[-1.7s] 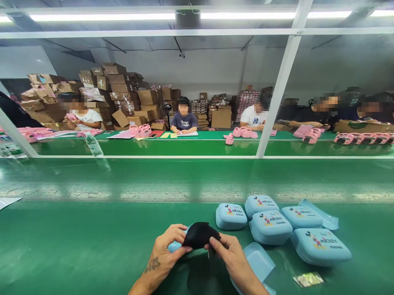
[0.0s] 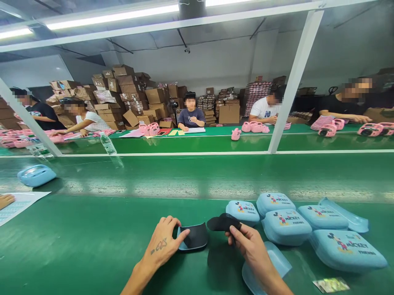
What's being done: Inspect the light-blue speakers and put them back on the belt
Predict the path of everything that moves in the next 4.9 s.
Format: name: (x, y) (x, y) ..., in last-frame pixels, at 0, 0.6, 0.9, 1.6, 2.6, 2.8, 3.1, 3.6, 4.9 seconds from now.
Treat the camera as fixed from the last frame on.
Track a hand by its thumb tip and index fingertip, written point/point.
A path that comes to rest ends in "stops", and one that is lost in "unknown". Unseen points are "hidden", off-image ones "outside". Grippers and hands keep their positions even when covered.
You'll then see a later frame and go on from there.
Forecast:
small light-blue Mickey speaker shell: (193, 239) (196, 239) (196, 238) (194, 238) (195, 237) (196, 238) (199, 229) (206, 207) (211, 212)
bunch of black fabric pieces: (224, 223) (227, 220) (226, 219) (228, 219) (228, 219) (230, 218) (232, 215) (238, 209) (249, 201)
black fabric liner: (195, 237) (198, 238) (199, 237) (196, 236) (197, 236) (198, 236) (199, 228) hidden hidden
left hand: (185, 230)/(181, 230) (197, 257)/(209, 243) (197, 255)/(207, 239) (196, 260)/(198, 253) (196, 259)/(203, 247) (196, 258)/(197, 251) (197, 240)/(198, 245) (207, 212)/(201, 213) unknown
right hand: (229, 226)/(225, 234) (234, 223)/(229, 228) (233, 223)/(229, 229) (235, 222)/(231, 227) (235, 222)/(231, 228) (236, 222)/(232, 227) (239, 219)/(235, 225) (244, 212)/(237, 213) (260, 205)/(251, 209)

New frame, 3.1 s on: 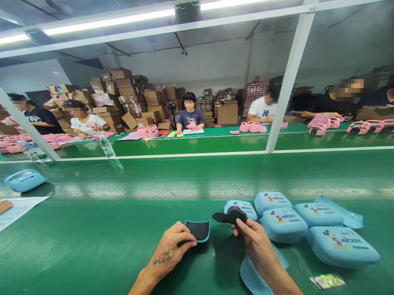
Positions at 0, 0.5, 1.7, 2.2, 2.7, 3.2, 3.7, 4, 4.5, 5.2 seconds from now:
small light-blue Mickey speaker shell: (197, 231) (204, 209) (209, 214) stops
light-blue curved speaker shell: (278, 258) (278, 258) hidden hidden hidden (205, 261) (204, 261) (207, 262) stops
bunch of black fabric pieces: (230, 216) (235, 210) (246, 202) (236, 208) (227, 215) (223, 219) (234, 210) stops
black fabric liner: hidden hidden hidden hidden hidden (208, 237) (207, 250) (204, 257) (201, 254) (206, 249)
left hand: (195, 242)/(197, 247) (205, 214)/(199, 215) unknown
right hand: (236, 219)/(233, 225) (241, 212)/(234, 214) (256, 205)/(248, 209) unknown

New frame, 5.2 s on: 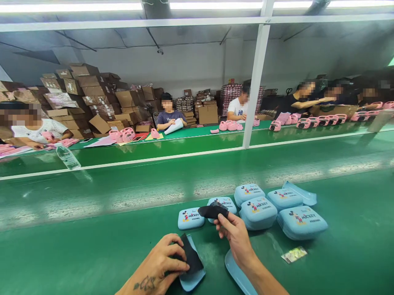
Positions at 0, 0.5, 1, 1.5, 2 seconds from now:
light-blue curved speaker shell: (191, 267) (189, 267) (186, 263) (186, 264) (197, 259)
black fabric liner: (189, 256) (189, 250) (188, 260) (188, 261) (197, 258)
left hand: (182, 268)/(195, 275) (173, 252)/(185, 262) (165, 266)/(177, 276) (170, 268)/(187, 268) (190, 271)/(200, 269)

